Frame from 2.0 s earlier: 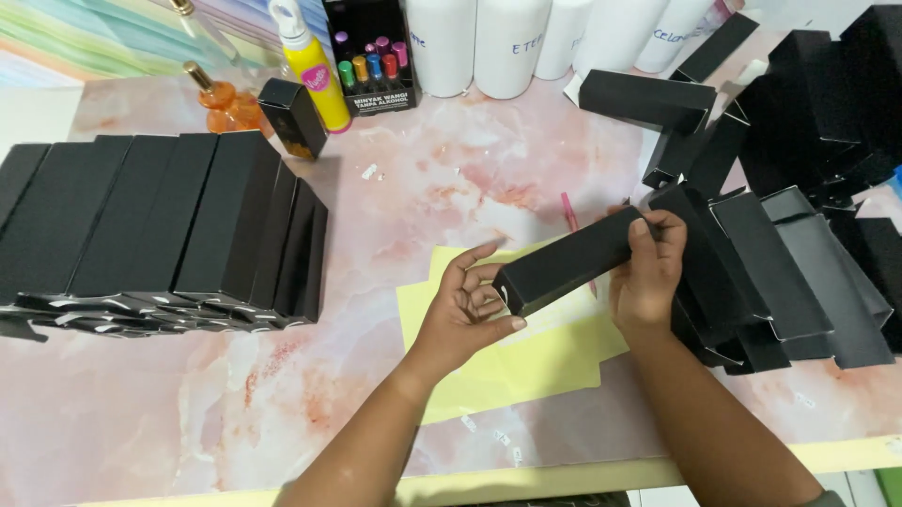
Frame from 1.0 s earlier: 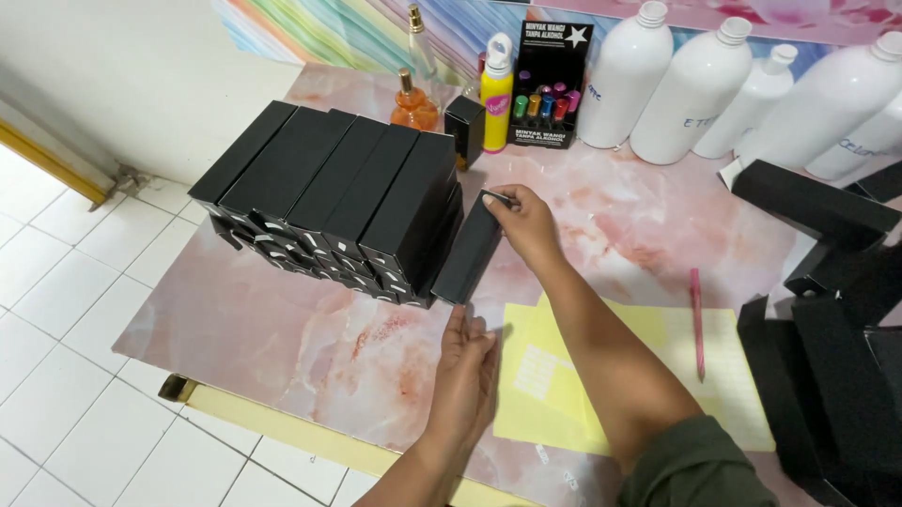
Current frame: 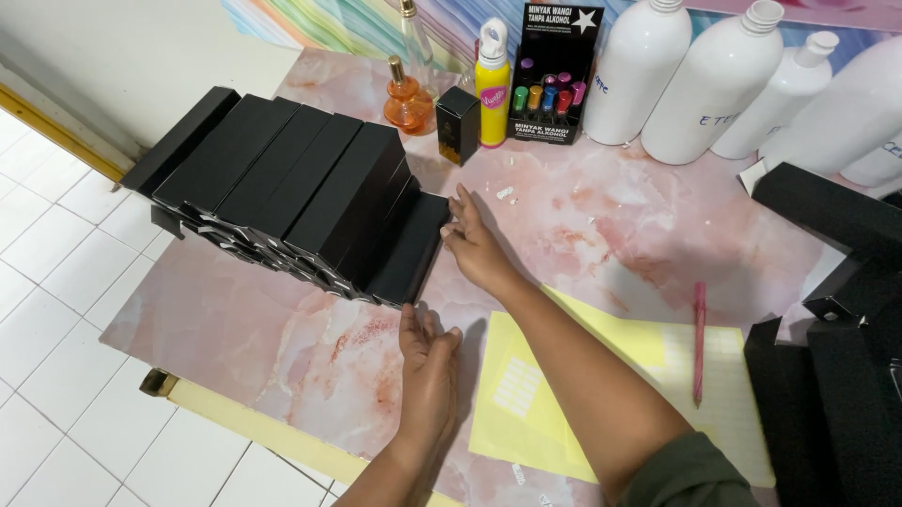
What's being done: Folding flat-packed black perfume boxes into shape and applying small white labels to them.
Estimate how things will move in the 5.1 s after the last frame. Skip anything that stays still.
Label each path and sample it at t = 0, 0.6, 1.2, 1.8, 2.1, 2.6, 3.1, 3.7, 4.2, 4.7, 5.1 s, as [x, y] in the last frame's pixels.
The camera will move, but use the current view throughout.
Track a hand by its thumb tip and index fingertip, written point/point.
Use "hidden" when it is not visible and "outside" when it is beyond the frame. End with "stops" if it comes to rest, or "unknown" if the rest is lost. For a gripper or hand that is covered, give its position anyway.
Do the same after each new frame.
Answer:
long black perfume box: outside outside outside outside outside outside outside [671, 312] [639, 329] [632, 344] [631, 349]
left hand: [450, 332]/[406, 307] [497, 352]/[491, 316] [582, 366]/[582, 327] [615, 399]/[587, 337] [588, 361]/[559, 297] [896, 440]/[886, 361] outside [581, 280]/[573, 240] [559, 308]/[593, 275] [607, 356]/[608, 334] [606, 347]/[607, 333]
right hand: [442, 230]/[458, 184] [467, 222]/[480, 186] [549, 127]/[532, 133] [674, 104]/[657, 61] [634, 210]/[622, 162] outside outside [718, 331]/[741, 335] [694, 348]/[701, 343] [650, 371]/[674, 336] [656, 368]/[664, 354]

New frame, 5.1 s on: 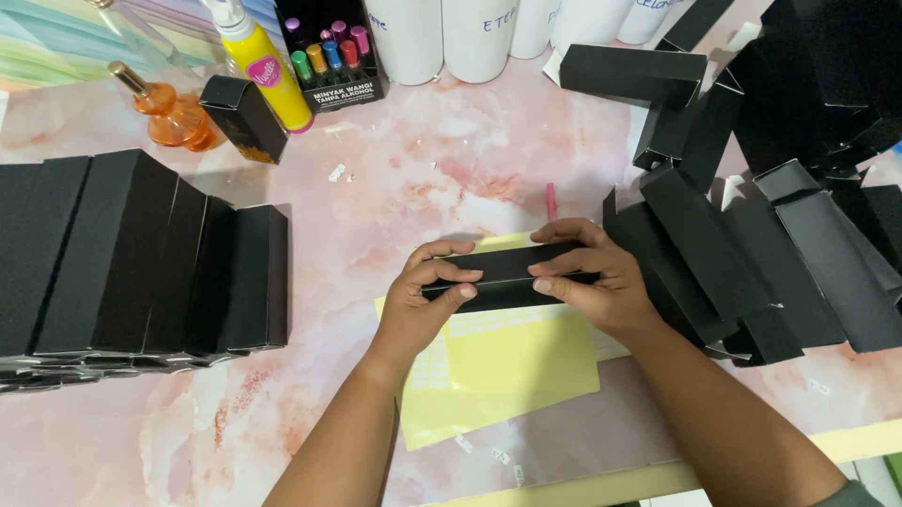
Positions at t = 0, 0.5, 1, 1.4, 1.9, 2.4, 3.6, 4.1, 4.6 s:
long black perfume box: [505, 277] [514, 279] [505, 271] [507, 273] [510, 277] [509, 282] [519, 265] stops
left hand: [480, 288]/[476, 273] [486, 286]/[461, 232] [476, 284]/[462, 277] [491, 294]/[474, 280] [499, 302]/[493, 266] [503, 311]/[468, 234] [452, 270]/[466, 252] [479, 286]/[472, 269] [473, 289]/[452, 236]
right hand: [533, 285]/[533, 268] [584, 223]/[555, 247] [537, 281]/[537, 258] [530, 288]/[534, 269] [521, 284]/[519, 288] [505, 297]/[509, 299] [568, 245]/[570, 235] [545, 273]/[551, 261] [568, 273]/[584, 207]

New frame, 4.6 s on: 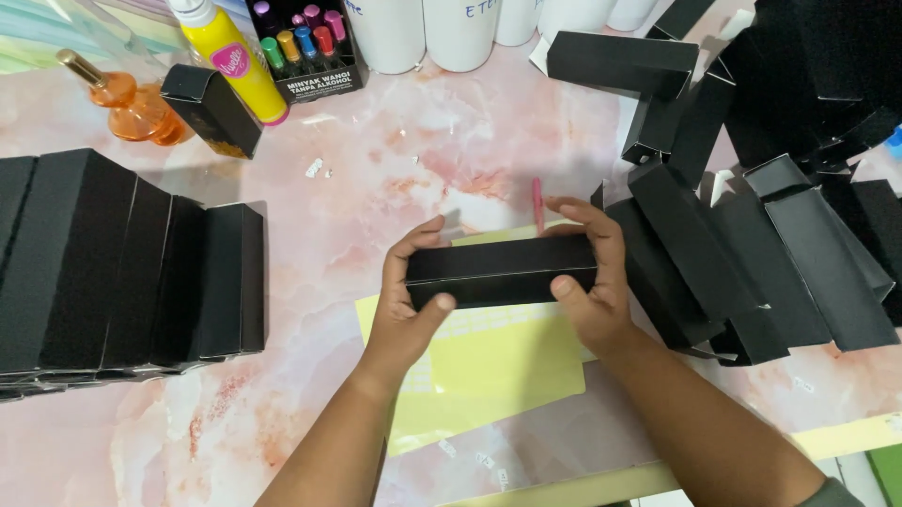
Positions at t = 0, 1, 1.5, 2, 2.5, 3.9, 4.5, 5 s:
long black perfume box: [500, 272] [496, 275] [499, 280] [523, 284] [526, 286] [495, 266] [497, 272] [504, 271]
left hand: [454, 293]/[432, 237] [495, 304]/[461, 234] [497, 306]/[429, 224] [495, 311]/[431, 228] [490, 314]/[437, 227] [464, 288]/[450, 271] [470, 301]/[446, 262] [462, 292]/[452, 285]
right hand: [553, 276]/[569, 206] [510, 271]/[512, 268] [490, 294]/[490, 290] [469, 306]/[469, 302] [465, 316]/[461, 309] [527, 268]/[542, 206] [526, 291]/[543, 234] [541, 267]/[555, 229]

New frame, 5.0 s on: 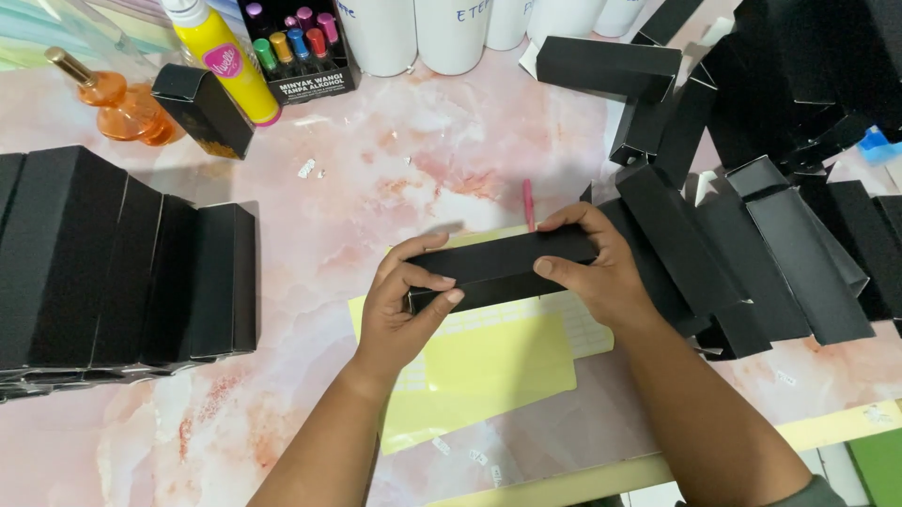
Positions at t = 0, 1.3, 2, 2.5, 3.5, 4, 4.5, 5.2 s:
long black perfume box: [499, 269] [481, 265] [485, 273] [484, 268] [491, 260] [476, 279] [490, 248] [448, 259]
left hand: [458, 289]/[448, 282] [433, 264]/[426, 255] [461, 303]/[411, 234] [475, 293]/[425, 232] [440, 270]/[410, 212] [434, 263]/[414, 248] [398, 265]/[406, 239] [409, 254]/[364, 202]
right hand: [536, 265]/[549, 228] [541, 249]/[530, 240] [550, 266]/[540, 233] [519, 276]/[531, 222] [507, 277]/[554, 208] [567, 296]/[557, 218] [564, 218]/[542, 230] [486, 312]/[489, 259]

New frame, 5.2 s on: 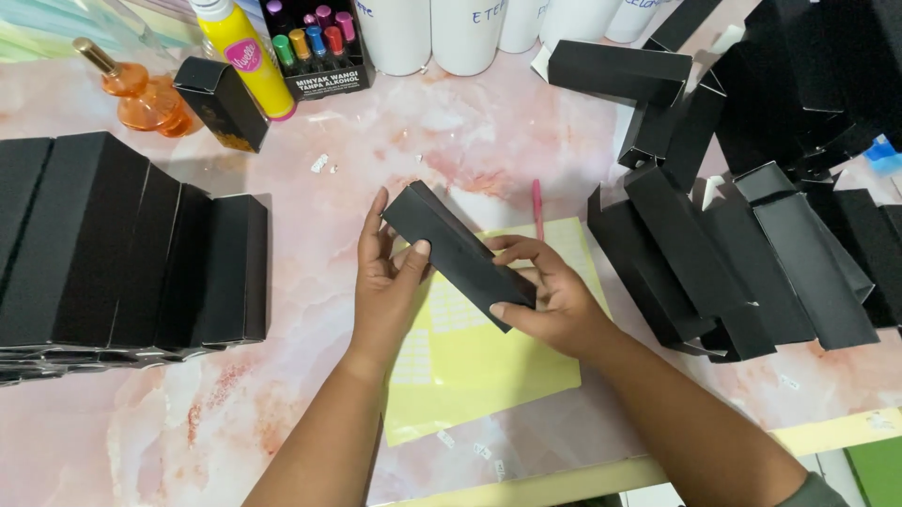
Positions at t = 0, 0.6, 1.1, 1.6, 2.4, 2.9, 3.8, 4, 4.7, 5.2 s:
long black perfume box: [459, 255] [499, 267] [507, 260] [501, 248] [463, 304] [460, 249] [490, 290] [500, 277] [490, 283] [491, 296]
left hand: [422, 248]/[379, 196] [484, 309]/[463, 243] [478, 303]/[462, 246] [475, 294]/[462, 235] [430, 267]/[400, 221] [388, 250]/[371, 236] [450, 281]/[444, 257] [464, 303]/[452, 274] [420, 271]/[431, 257] [436, 287]/[435, 240]
right hand: [495, 308]/[500, 256] [479, 306]/[496, 252] [484, 303]/[490, 266] [483, 299]/[490, 246] [485, 371]/[480, 261] [539, 271]/[535, 224] [522, 304]/[517, 263] [531, 290]/[533, 262] [541, 292]/[559, 228] [545, 304]/[537, 269]

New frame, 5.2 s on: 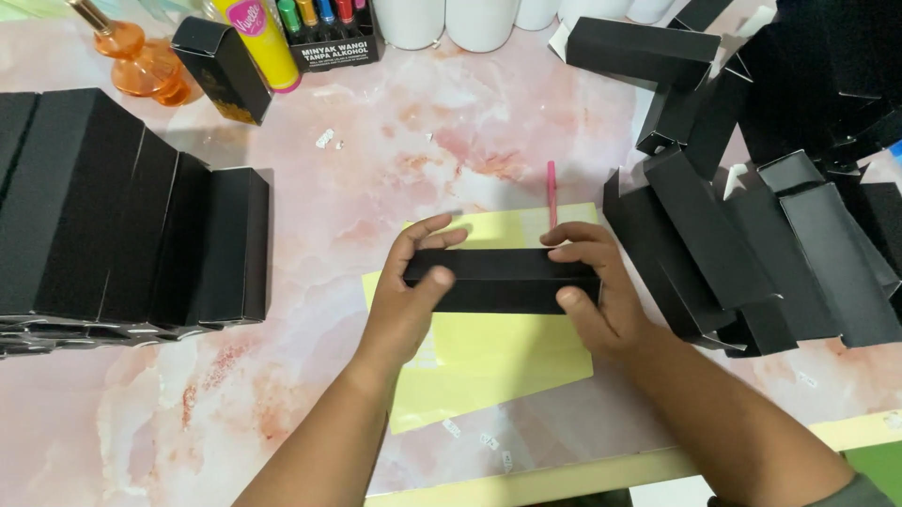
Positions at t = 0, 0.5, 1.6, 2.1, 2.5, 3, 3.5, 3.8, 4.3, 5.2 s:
long black perfume box: [505, 280] [513, 266] [469, 265] [489, 242] [482, 262] [477, 278] [502, 269] [411, 222] [404, 212] [381, 209]
pink pen: [552, 206] [552, 206] [552, 206] [552, 206] [552, 206] [552, 206] [552, 206] [552, 206] [520, 265] [541, 295]
yellow sheet of white labels: [507, 318] [507, 318] [507, 318] [507, 318] [507, 318] [507, 318] [507, 318] [507, 318] [507, 318] [505, 293]
left hand: [449, 268]/[446, 219] [442, 254]/[394, 211] [420, 254]/[417, 224] [424, 251]/[398, 210] [440, 252]/[420, 215] [475, 307]/[410, 215] [488, 312]/[478, 252] [435, 266]/[395, 216] [429, 250]/[386, 208] [414, 250]/[367, 211]
right hand: [562, 290]/[554, 253] [528, 324]/[560, 252] [511, 323]/[507, 259] [528, 303]/[570, 229] [523, 352]/[496, 334] [512, 329]/[520, 246] [508, 313]/[504, 253] [553, 254]/[554, 211] [563, 277]/[539, 256] [521, 301]/[520, 256]

